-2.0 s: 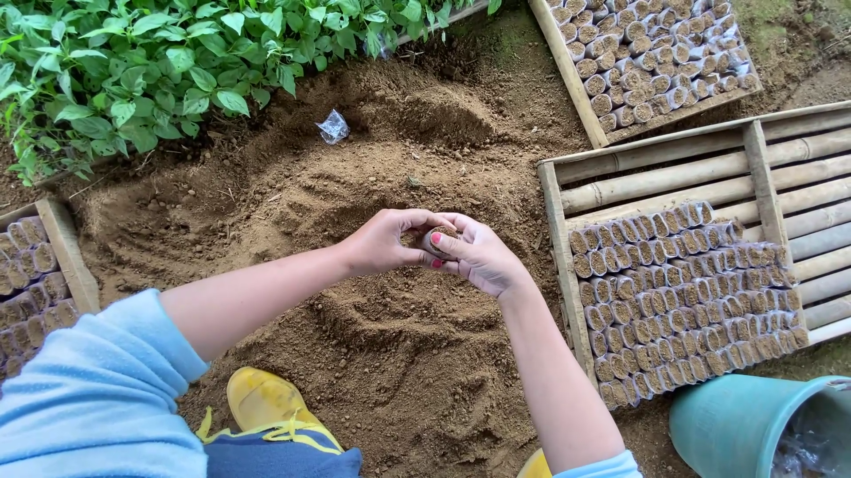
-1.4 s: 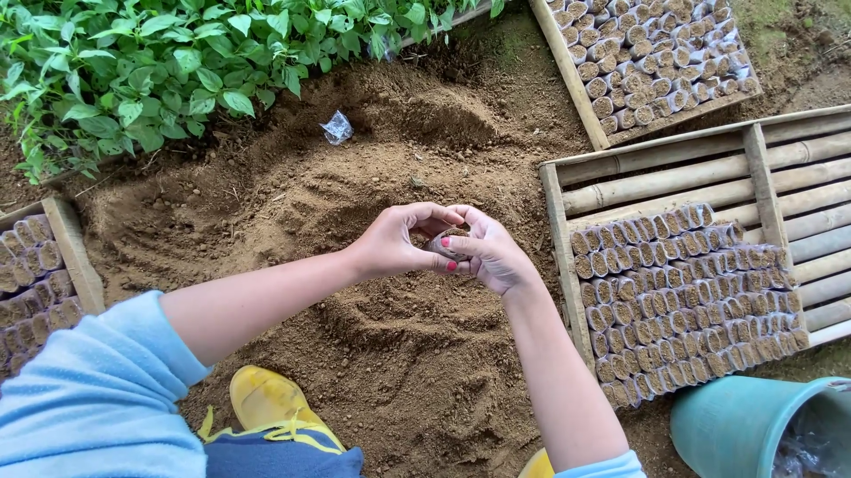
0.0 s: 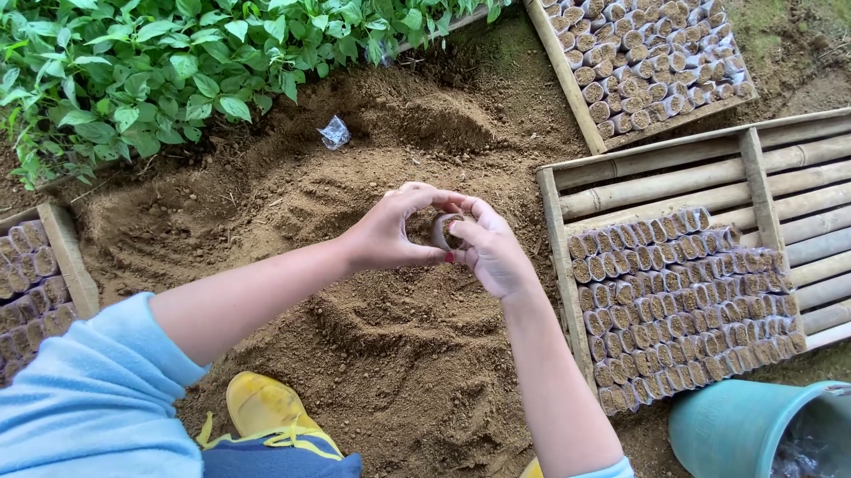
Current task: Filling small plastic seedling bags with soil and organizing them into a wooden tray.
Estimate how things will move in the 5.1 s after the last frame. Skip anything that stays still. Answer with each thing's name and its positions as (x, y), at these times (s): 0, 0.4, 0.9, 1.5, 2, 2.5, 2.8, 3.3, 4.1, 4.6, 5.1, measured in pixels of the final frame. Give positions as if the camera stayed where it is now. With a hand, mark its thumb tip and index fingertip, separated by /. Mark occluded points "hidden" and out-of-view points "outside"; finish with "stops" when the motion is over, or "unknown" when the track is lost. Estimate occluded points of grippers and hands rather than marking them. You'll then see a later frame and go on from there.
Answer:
small soil-filled plastic seedling bag: (449, 231) (451, 233) (453, 242) (456, 241) (451, 238) (453, 232) (453, 229) (453, 235) (463, 241) (466, 241) (478, 249)
left hand: (451, 261)/(457, 201) (454, 254)/(460, 208) (452, 243)/(453, 235) (461, 247)/(452, 236) (466, 260)/(458, 230) (463, 255)/(462, 220) (462, 251)/(461, 218) (461, 252)/(461, 225) (473, 260)/(480, 229) (479, 265)/(488, 233) (478, 253)/(498, 231)
right hand: (453, 225)/(449, 201) (456, 228)/(441, 196) (448, 234)/(439, 203) (443, 237)/(442, 213) (440, 242)/(447, 204) (455, 219)/(452, 195) (461, 219)/(454, 194) (450, 229)/(454, 200) (456, 228)/(449, 205) (463, 231)/(456, 203) (468, 233)/(456, 202)

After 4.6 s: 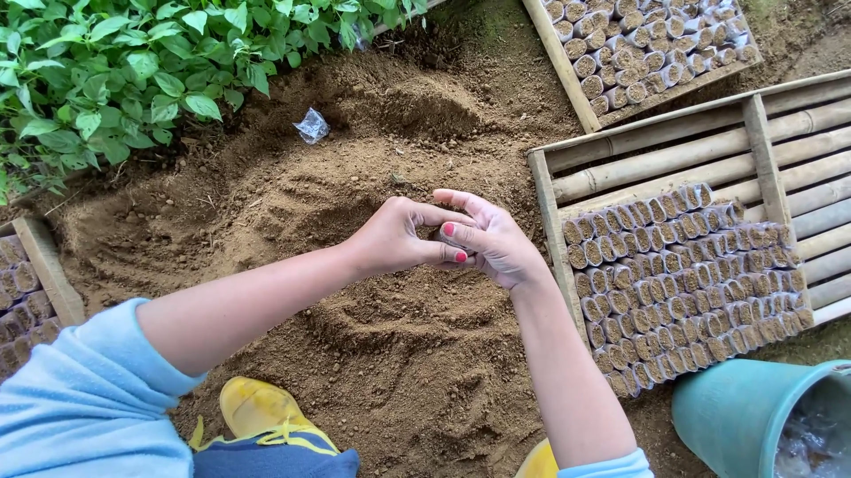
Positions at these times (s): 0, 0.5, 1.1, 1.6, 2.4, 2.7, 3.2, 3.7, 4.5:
small soil-filled plastic seedling bag: (449, 238) (462, 247) (441, 237) (440, 238) (437, 239) (438, 239) (455, 227) (551, 271) (627, 266)
left hand: (463, 263)/(472, 229) (460, 252)/(481, 227) (475, 262)/(478, 234) (473, 265)/(479, 236) (470, 265)/(478, 241) (466, 261)/(470, 237) (480, 257)/(489, 227) (566, 307)/(582, 277) (599, 283)/(616, 214)
right hand: (446, 227)/(439, 196) (450, 230)/(439, 196) (445, 227)/(443, 195) (440, 232)/(440, 188) (441, 239)/(442, 191) (439, 233)/(438, 188) (454, 216)/(449, 187) (545, 254)/(527, 230) (612, 282)/(617, 261)

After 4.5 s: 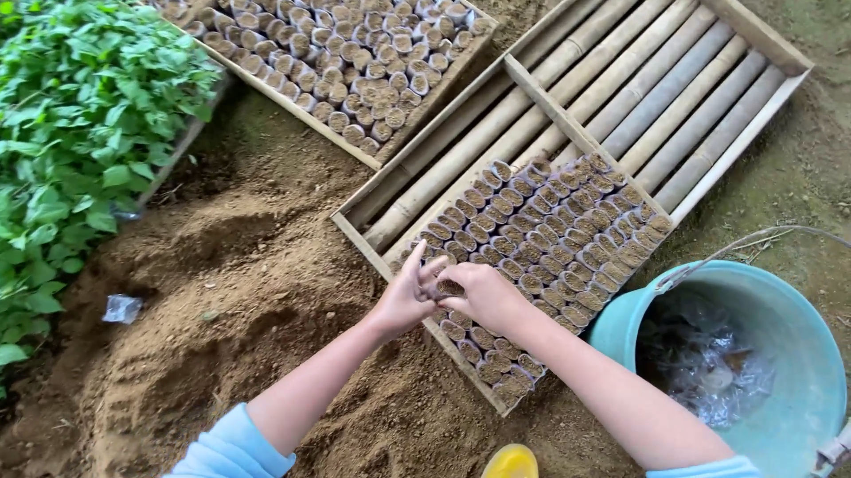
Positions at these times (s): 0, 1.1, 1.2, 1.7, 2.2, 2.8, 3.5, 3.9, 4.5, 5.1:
small soil-filled plastic seedling bag: (440, 288) (517, 188) (522, 181) (510, 167) stops
small clear plastic seedling bag: hidden hidden hidden hidden hidden hidden hidden hidden (691, 312) (275, 355)
left hand: (434, 312)/(422, 240) (403, 237)/(393, 217) (402, 238)/(392, 218) (399, 240)/(391, 219) (401, 234)/(395, 214) (352, 440)/(347, 403) (404, 474)/(424, 450) unknown
right hand: (447, 304)/(441, 282) (525, 199)/(514, 181) (530, 195)/(515, 180) (527, 173)/(499, 163) (495, 180)/(472, 177) (406, 276)/(396, 278) (651, 356)/(669, 359) (658, 376)/(665, 345) (660, 373)/(672, 333) (325, 402)/(316, 384)

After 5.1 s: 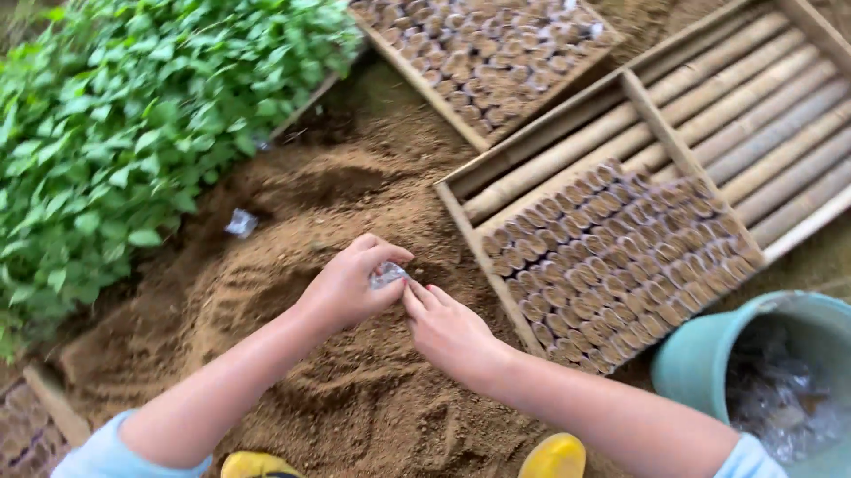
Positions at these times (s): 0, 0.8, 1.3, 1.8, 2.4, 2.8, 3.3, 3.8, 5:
small clear plastic seedling bag: (390, 275) (337, 277) (344, 282) (351, 278) (351, 281) (357, 285) (361, 298) (376, 305) (366, 305)
left hand: (399, 285)/(407, 258) (326, 278)/(330, 287) (338, 286)/(338, 283) (345, 279)/(348, 279) (343, 279)/(352, 280) (345, 283)/(352, 282) (348, 299)/(355, 299) (362, 308)/(365, 305) (355, 318)/(362, 313)
right hand: (421, 328)/(412, 312) (411, 270)/(400, 266) (416, 291)/(422, 274) (426, 285)/(430, 270) (433, 276)/(435, 268) (372, 290)/(377, 298) (392, 290)/(393, 266) (412, 239)/(399, 258) (373, 260)/(365, 288)

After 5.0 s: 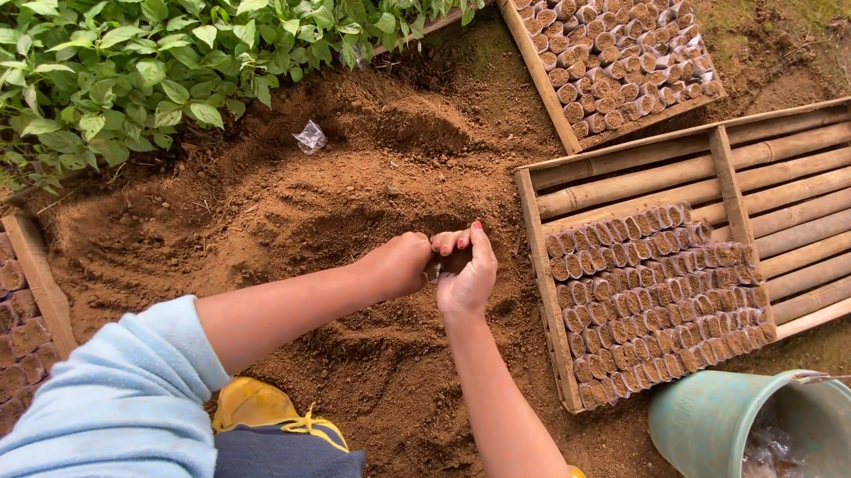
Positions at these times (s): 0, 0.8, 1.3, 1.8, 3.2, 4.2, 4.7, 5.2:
small clear plastic seedling bag: (432, 267) (426, 268) (424, 256) (419, 266) (399, 249) (419, 252) (424, 250) (444, 255)
left hand: (418, 276)/(424, 274) (414, 274)/(426, 262) (408, 265)/(417, 261) (409, 274)/(413, 267) (392, 256)/(401, 239) (420, 267)/(427, 250) (426, 263)/(435, 244) (427, 263)/(444, 231)
right hand: (478, 226)/(462, 251) (407, 294)/(415, 286) (444, 281)/(446, 264) (433, 272)/(431, 255) (417, 277)/(421, 261) (442, 271)/(434, 247) (445, 248)/(459, 225) (439, 257)/(454, 231)

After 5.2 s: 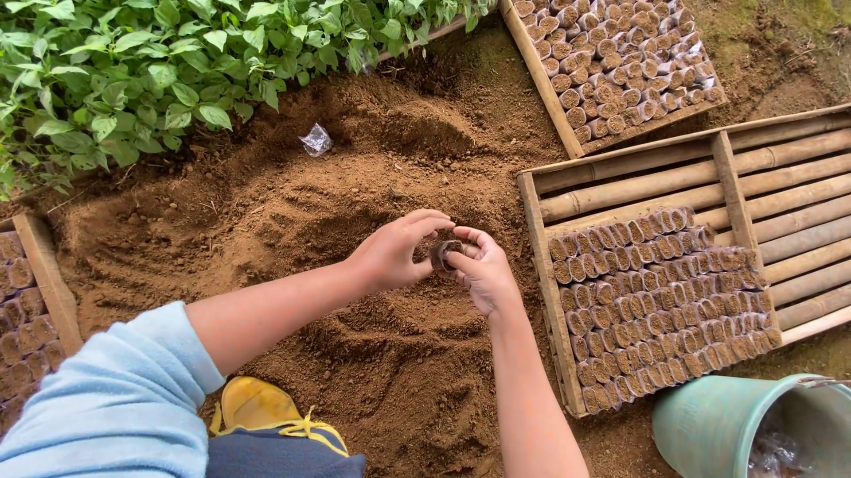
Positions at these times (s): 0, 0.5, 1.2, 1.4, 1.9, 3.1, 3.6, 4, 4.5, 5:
small clear plastic seedling bag: (448, 255) (451, 249) (449, 247) (453, 251) (465, 255) (469, 257) (467, 251) (465, 258) (471, 267) (469, 271)
left hand: (431, 261)/(448, 230) (440, 266)/(457, 235) (451, 262)/(459, 233) (456, 269)/(464, 237) (458, 273)/(478, 231) (446, 249)/(450, 254) (443, 264)/(477, 236) (455, 267)/(483, 222) (454, 260)/(460, 261) (460, 268)/(465, 271)
right hand: (444, 257)/(458, 232) (443, 264)/(455, 230) (458, 250)/(469, 223) (454, 246)/(470, 222) (462, 248)/(460, 232) (457, 254)/(456, 242) (457, 263)/(462, 240) (465, 255)/(458, 241) (460, 261)/(454, 250) (460, 272)/(456, 239)

